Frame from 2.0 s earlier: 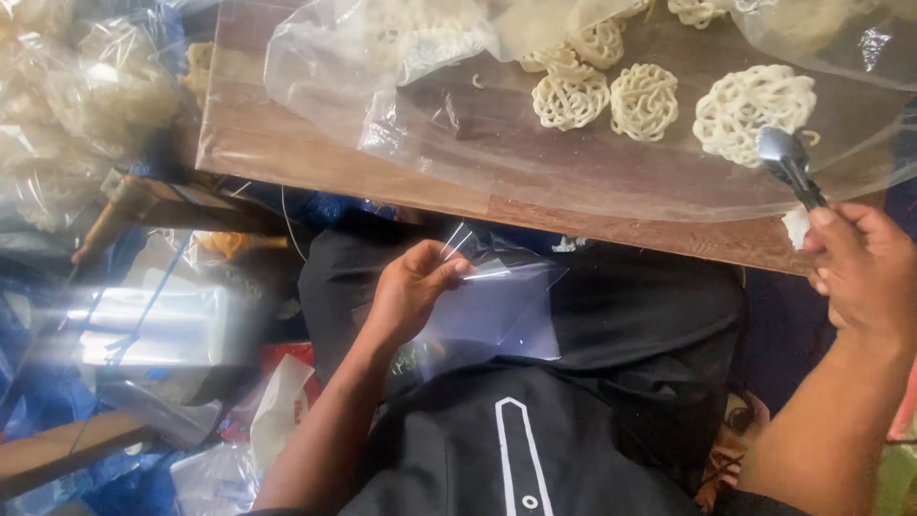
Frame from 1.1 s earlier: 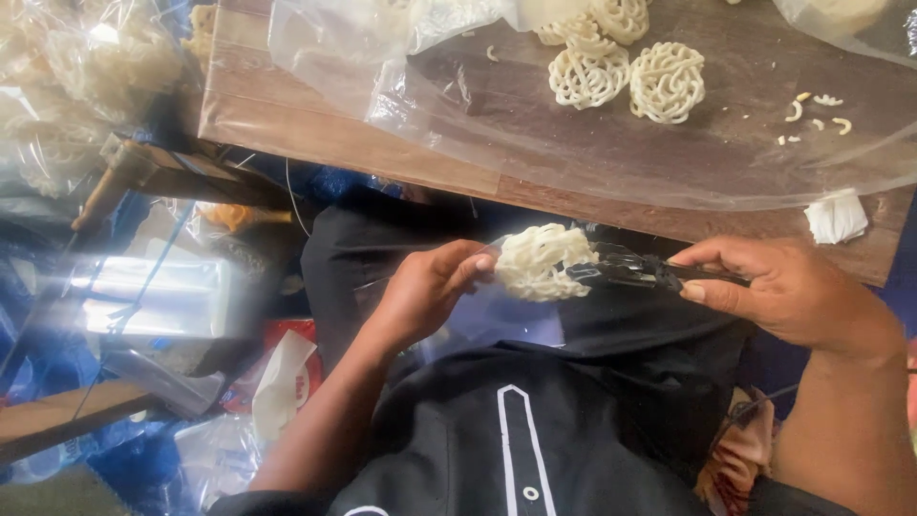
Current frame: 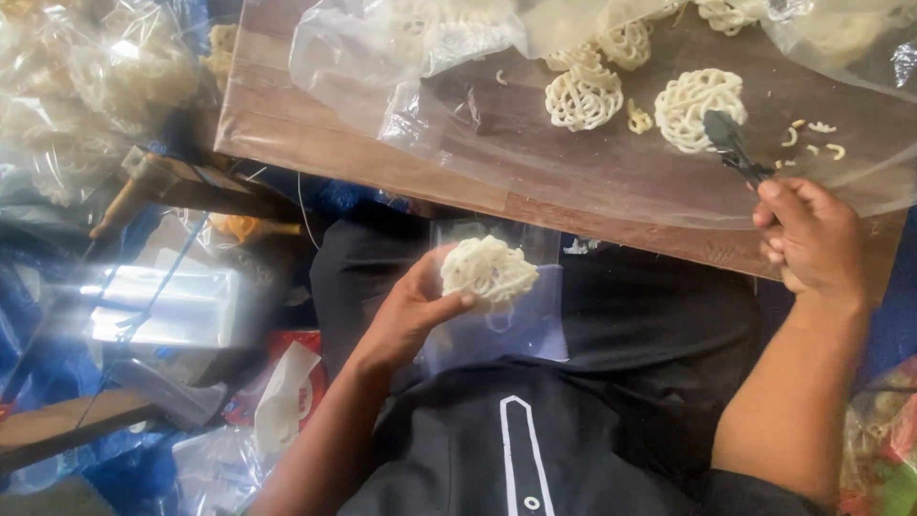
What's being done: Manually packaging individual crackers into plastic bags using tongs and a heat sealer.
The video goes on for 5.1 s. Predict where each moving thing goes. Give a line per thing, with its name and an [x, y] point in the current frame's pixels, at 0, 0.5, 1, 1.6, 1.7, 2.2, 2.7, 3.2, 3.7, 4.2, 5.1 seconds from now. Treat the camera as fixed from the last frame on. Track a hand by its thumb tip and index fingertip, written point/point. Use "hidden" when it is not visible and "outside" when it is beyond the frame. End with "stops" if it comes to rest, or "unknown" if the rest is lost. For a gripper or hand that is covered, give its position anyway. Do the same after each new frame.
black metal tongs: [738, 151] [663, 264] [618, 304] [594, 329] [624, 290] [711, 199] stops
round white lattice cracker: [487, 272] [517, 308] [499, 337] [469, 369] [462, 363] [468, 365] [475, 372] [451, 364] [410, 309] [300, 309] [193, 351]
round white lattice cracker: [698, 109] [577, 241] [546, 289] [525, 324] [518, 315] [510, 311] [511, 315] [458, 299] [388, 275] [265, 275] [165, 338]
small clear plastic bag: [490, 287] [525, 307] [503, 337] [497, 349] [487, 343] [489, 342] [490, 347] [460, 322] [399, 284] [286, 285] [174, 339]
left hand: [470, 302]/[472, 248] [491, 333]/[504, 262] [484, 337]/[498, 278] [489, 346]/[507, 295] [476, 331]/[494, 293] [478, 348]/[482, 293] [480, 416]/[490, 321] [469, 355]/[471, 274] [361, 243]/[374, 247] [193, 283]/[214, 265] [123, 383]/[116, 376]
right hand: [770, 185]/[764, 187] [708, 295]/[697, 258] [684, 330]/[665, 289] [636, 344]/[620, 311] [680, 314]/[662, 281] [536, 328]/[537, 289] [545, 317]/[545, 297] [502, 309]/[490, 277] [407, 271]/[411, 212] [295, 200]/[297, 212] [172, 280]/[165, 275]

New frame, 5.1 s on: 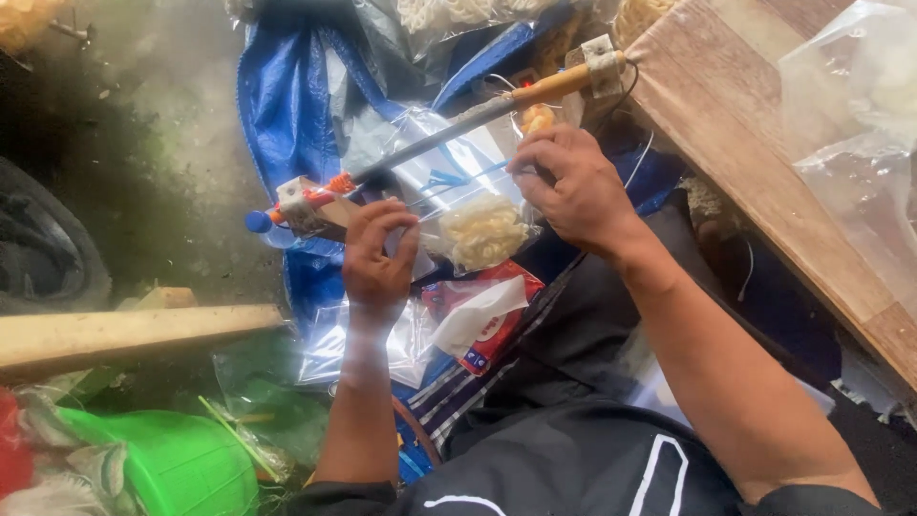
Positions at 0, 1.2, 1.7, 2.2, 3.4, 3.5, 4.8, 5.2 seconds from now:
round white lattice cracker: [484, 244] [484, 226] [593, 244] [727, 160] hidden hidden hidden hidden
round white lattice cracker: [480, 219] [475, 193] [586, 204] [739, 107] hidden hidden hidden hidden
small clear plastic bag: [477, 222] [475, 201] [583, 217] [734, 124] hidden hidden hidden hidden
small clear plastic bag: hidden hidden hidden hidden [800, 435] [802, 438] outside [909, 415]
left hand: [414, 227]/[416, 218] [394, 187]/[382, 190] [507, 277]/[454, 186] [677, 208]/[697, 160] [812, 414]/[833, 405] [812, 410]/[862, 403] outside [905, 384]/[888, 373]
right hand: [517, 171]/[512, 161] [514, 123]/[541, 128] [691, 134]/[713, 132] outside outside outside outside outside

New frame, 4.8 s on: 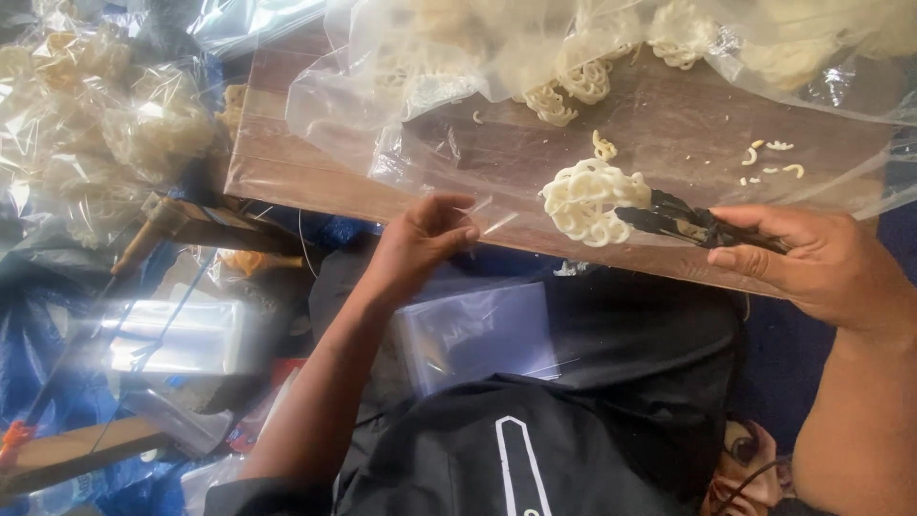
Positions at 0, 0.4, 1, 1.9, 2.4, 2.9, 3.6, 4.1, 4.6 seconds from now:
black metal tongs: [681, 222] [664, 237] [635, 266] [642, 113] [701, 179] [648, 268] [626, 250] [702, 202] [702, 202]
round white lattice cracker: [593, 202] [577, 223] [549, 272] [449, 283] [501, 254] [514, 311] [488, 348] [461, 297] [324, 317]
round white lattice cracker: [585, 79] [585, 79] [585, 79] [585, 79] [626, 150] [559, 264] [489, 293] [442, 259] [273, 296]
small clear plastic bag: [480, 236] [501, 268] [527, 278] [464, 289] [504, 264] [520, 306] [493, 310] [446, 278] [282, 306]
left hand: [474, 235]/[474, 210] [479, 253]/[474, 252] [506, 286]/[508, 267] [443, 306]/[443, 240] [483, 292]/[493, 225] [496, 321]/[506, 253] [472, 299]/[486, 265] [417, 250]/[413, 242] [193, 322]/[203, 308]
right hand: [722, 269]/[723, 217] [708, 273]/[703, 225] [676, 297]/[665, 258] [639, 136]/[661, 98] [745, 216]/[729, 175] [686, 291]/[663, 254] [674, 280]/[658, 243] [437, 257]/[437, 227] [274, 233]/[289, 232]

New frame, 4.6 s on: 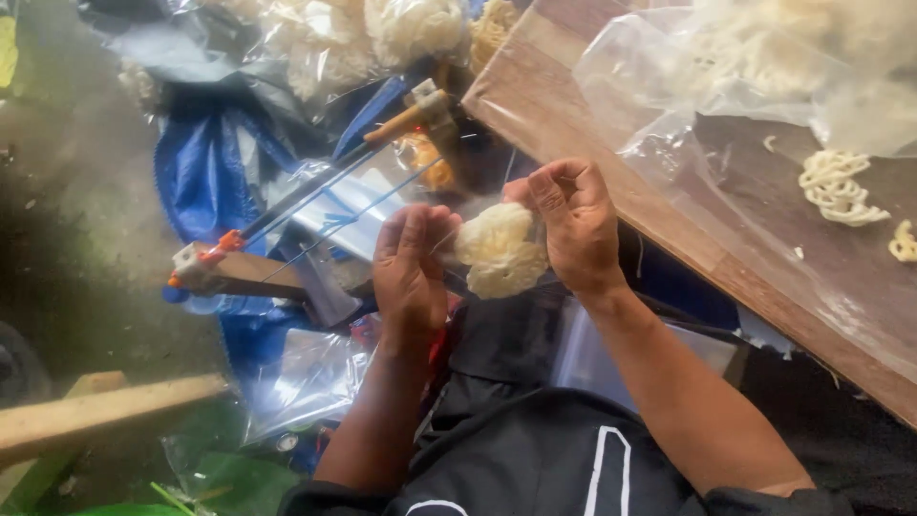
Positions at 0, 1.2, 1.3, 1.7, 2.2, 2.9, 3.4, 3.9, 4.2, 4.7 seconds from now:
round white lattice cracker: [506, 268] [387, 254] [387, 253] [382, 251] [383, 249] [354, 26] hidden hidden hidden hidden
round white lattice cracker: [494, 231] [368, 229] [368, 227] [364, 225] [366, 226] outside hidden hidden hidden hidden
small clear plastic bag: [496, 244] [371, 233] [371, 232] [367, 230] [370, 228] [359, 11] hidden hidden hidden hidden
small clear plastic bag: hidden hidden hidden hidden hidden hidden [674, 381] [703, 391] [699, 394] [722, 407]
left hand: [408, 217]/[420, 208] [291, 244]/[284, 240] [290, 240]/[284, 238] [289, 235]/[281, 239] [291, 233]/[283, 239] [330, 201]/[376, 135] [684, 363]/[697, 333] [704, 360]/[711, 352] [696, 380]/[717, 379] [711, 382]/[695, 384]
right hand: [535, 172]/[540, 176] [370, 162]/[395, 159] [371, 159]/[398, 157] [366, 156]/[394, 154] [374, 158]/[402, 159] [805, 463]/[785, 449] outside outside outside outside

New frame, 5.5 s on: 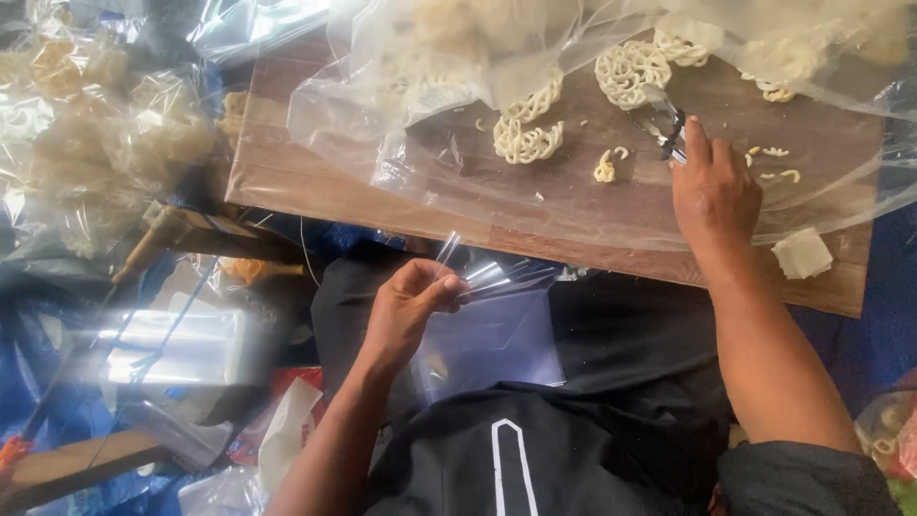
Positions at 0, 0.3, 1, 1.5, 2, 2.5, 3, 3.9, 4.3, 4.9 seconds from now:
black metal tongs: [669, 132] [673, 88] [664, 70] [683, 147] [625, 262] [585, 292] [602, 184] [575, 258] [534, 300] [607, 210]
round white lattice cracker: [632, 73] [624, 40] [633, 40] [631, 94] [552, 255] [515, 306] [425, 315] [464, 314] [463, 348] [436, 362]
broken white lattice cracker: [526, 140] [526, 140] [526, 140] [526, 140] [526, 140] [526, 140] [526, 140] [505, 268] [476, 321] [416, 325]
small clear plastic bag: [494, 280] [493, 282] [480, 279] [479, 272] [485, 293] [487, 317] [437, 326] [468, 316] [471, 337] [431, 327]
left hand: [456, 283]/[454, 283] [455, 281]/[453, 280] [441, 268]/[447, 275] [442, 262]/[447, 263] [462, 281]/[456, 268] [468, 325]/[463, 299] [377, 315]/[411, 275] [452, 345]/[452, 279] [455, 363]/[467, 309] [406, 314]/[414, 279]
right hand: [679, 165]/[696, 120] [683, 135]/[698, 87] [678, 105]/[681, 61] [700, 174]/[711, 140] [695, 298]/[673, 253] [660, 312]/[625, 275] [651, 209]/[640, 192] [649, 283]/[624, 250] [609, 322]/[584, 290] [637, 238]/[655, 188]

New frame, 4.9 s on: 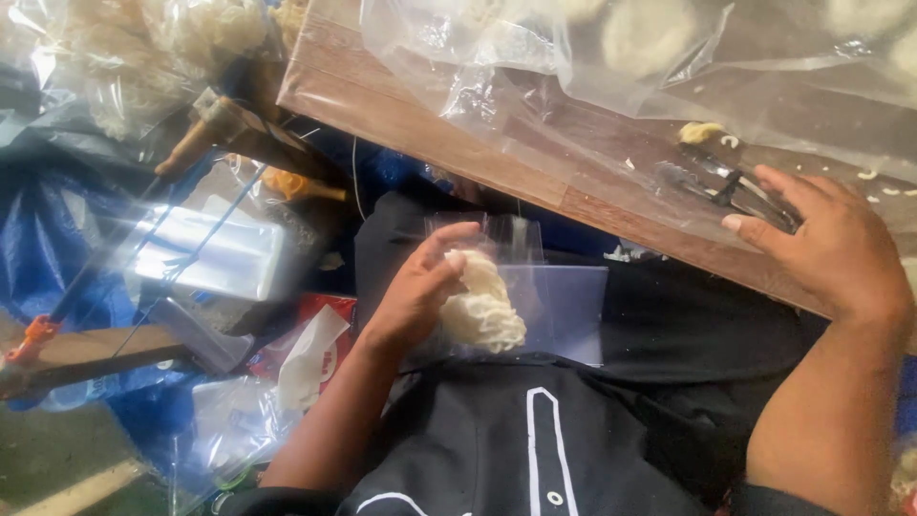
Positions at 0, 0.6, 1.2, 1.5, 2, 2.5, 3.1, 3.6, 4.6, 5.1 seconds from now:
black metal tongs: [731, 189] [647, 179] [647, 179] [647, 179] [647, 179] [647, 179] [647, 179] [647, 179] [826, 159] outside
round white lattice cracker: [483, 321] [374, 284] [239, 286] [230, 298] [241, 286] [256, 282] [241, 280] [390, 341] hidden hidden
broken white lattice cracker: [477, 280] [348, 254] [235, 271] [219, 282] [217, 274] [225, 264] [216, 263] [355, 309] hidden hidden
small clear plastic bag: [484, 284] [361, 265] [221, 274] [214, 286] [221, 275] [234, 271] [224, 265] [376, 322] hidden hidden
large clear plastic sack of crackers: [659, 50] [659, 50] [659, 50] [659, 50] [659, 50] [659, 50] [659, 50] [659, 50] [659, 50] outside
left hand: [462, 265]/[474, 228] [284, 245]/[294, 237] [173, 319]/[171, 322] [175, 330]/[162, 322] [154, 309]/[144, 303] [162, 292]/[154, 296] [156, 296]/[147, 303] [337, 349]/[346, 312] outside outside
right hand: [734, 227]/[769, 174] [359, 192]/[350, 173] [228, 222]/[256, 216] [233, 236]/[217, 225] [207, 204]/[234, 189] [209, 186]/[242, 177] [204, 189]/[239, 179] [379, 247]/[373, 231] [780, 195]/[822, 163] outside

